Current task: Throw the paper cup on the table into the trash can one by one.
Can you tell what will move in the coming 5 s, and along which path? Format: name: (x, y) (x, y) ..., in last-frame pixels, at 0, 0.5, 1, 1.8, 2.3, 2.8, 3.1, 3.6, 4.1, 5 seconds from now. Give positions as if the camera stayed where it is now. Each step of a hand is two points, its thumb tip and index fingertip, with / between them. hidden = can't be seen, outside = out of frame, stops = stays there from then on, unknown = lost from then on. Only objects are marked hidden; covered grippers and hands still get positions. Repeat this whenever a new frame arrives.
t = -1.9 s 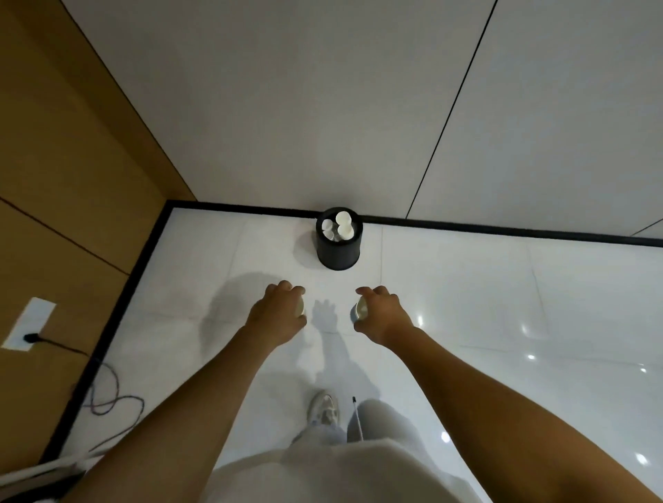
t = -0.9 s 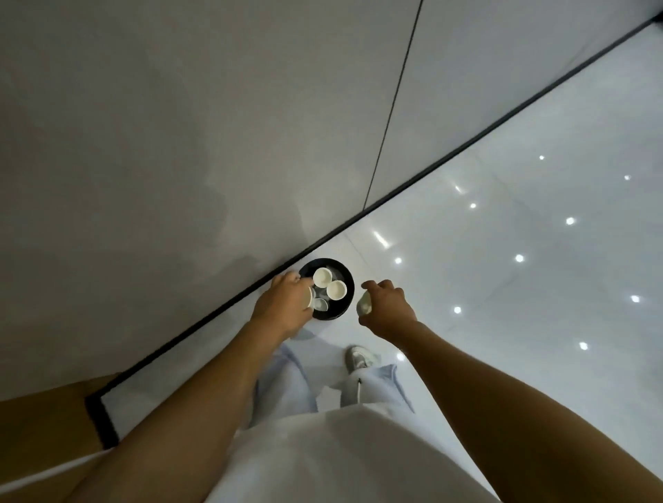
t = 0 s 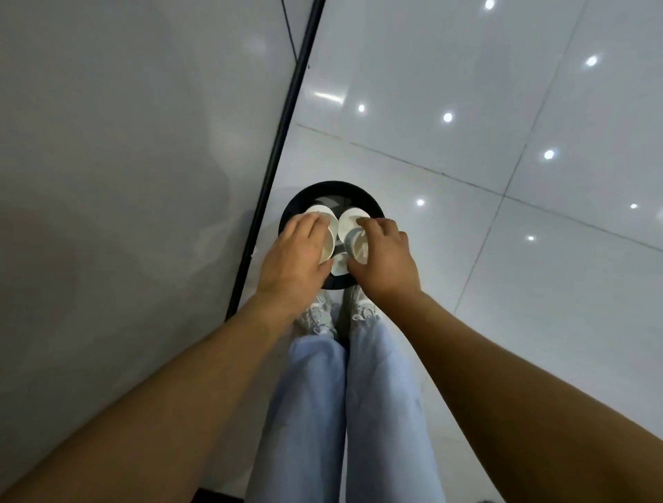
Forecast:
white paper cup: (322, 243) (325, 228) (327, 220) stops
white paper cup: (357, 245) (349, 230) (312, 224) stops
left hand: (331, 257)/(325, 213) (316, 245)/(323, 217) (329, 240)/(330, 203) outside unknown
right hand: (350, 255)/(360, 218) (342, 241)/(349, 205) (336, 240)/(345, 205) outside unknown

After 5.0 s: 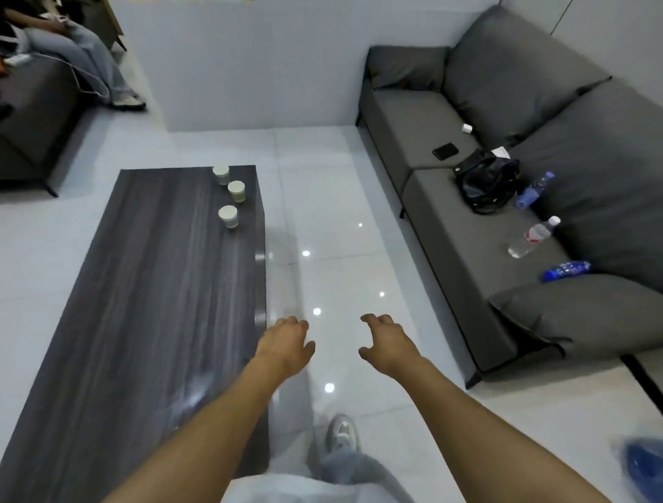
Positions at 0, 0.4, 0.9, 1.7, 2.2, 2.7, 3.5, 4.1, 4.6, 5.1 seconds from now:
white paper cup: (229, 216) (229, 216) (229, 216) (229, 216) (233, 215) (246, 192) (359, 316) outside outside hidden
white paper cup: (237, 191) (237, 191) (237, 191) (237, 191) (242, 192) (242, 169) (302, 299) outside outside outside
left hand: (312, 336)/(303, 323) (300, 234)/(288, 236) (257, 162)/(248, 167) (232, 175)/(217, 177) (238, 209)/(224, 205) (253, 181)/(234, 185) (364, 297)/(351, 323) outside outside unknown
right hand: (364, 344)/(365, 313) (341, 226)/(334, 209) (287, 152)/(278, 141) (238, 154)/(224, 152) (244, 187)/(230, 189) (247, 160)/(231, 167) (311, 280)/(298, 306) outside outside unknown

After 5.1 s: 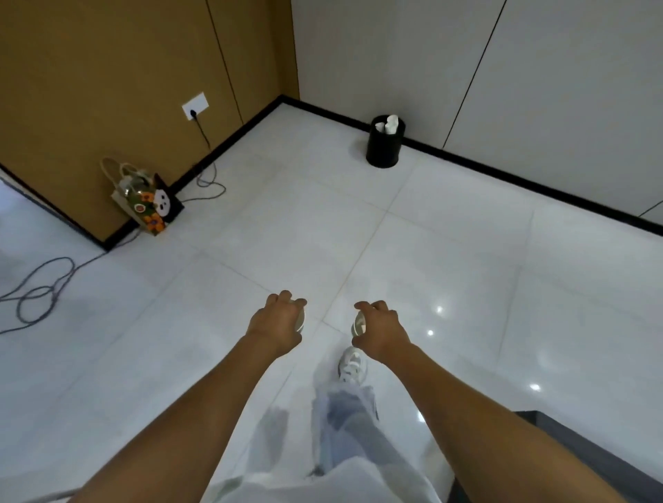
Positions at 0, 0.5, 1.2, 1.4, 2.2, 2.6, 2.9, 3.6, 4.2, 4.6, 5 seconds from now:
white paper cup: (298, 319) (339, 168) (358, 64) (369, 46) (402, 11) (409, 16) (407, 31) (399, 94) (399, 110) stops
white paper cup: (359, 325) (390, 179) (390, 82) (395, 66) (415, 34) (413, 40) (408, 51) (396, 102) (394, 119) stops
left hand: (296, 330)/(302, 297) (335, 176)/(342, 160) (356, 72)/(362, 64) (367, 54)/(372, 46) (399, 17)/(409, 17) (404, 24)/(416, 26) (402, 39)/(413, 42) (393, 99)/(403, 102) (392, 114)/(402, 118) (389, 116)/(400, 118) (394, 86)/(401, 92)
right hand: (356, 338)/(356, 304) (388, 185)/(390, 168) (386, 87)/(392, 79) (391, 71)/(397, 64) (410, 36)/(421, 36) (407, 41)/(420, 45) (404, 51)/(415, 58) (394, 102)/(402, 107) (389, 119)/(400, 122) (388, 121)/(400, 124) (391, 92)/(398, 99)

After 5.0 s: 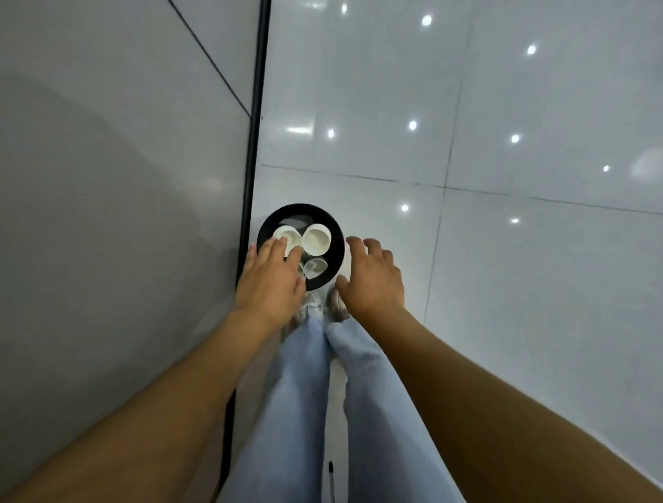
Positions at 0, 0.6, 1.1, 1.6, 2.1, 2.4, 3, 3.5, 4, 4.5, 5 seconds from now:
left hand: (303, 269)/(298, 240) outside outside unknown
right hand: (341, 270)/(350, 237) outside outside unknown

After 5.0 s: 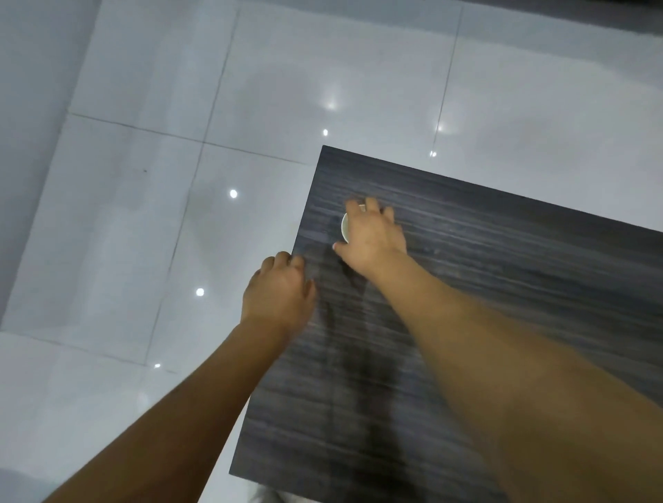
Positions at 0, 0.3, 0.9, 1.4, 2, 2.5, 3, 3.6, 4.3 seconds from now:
white paper cup: (354, 227) (357, 255) (421, 487) outside outside outside hidden hidden outside
left hand: (312, 273)/(301, 255) (305, 295)/(295, 278) outside/(348, 487) outside unknown
right hand: (339, 243)/(349, 203) (356, 276)/(350, 237) outside/(426, 468) outside unknown

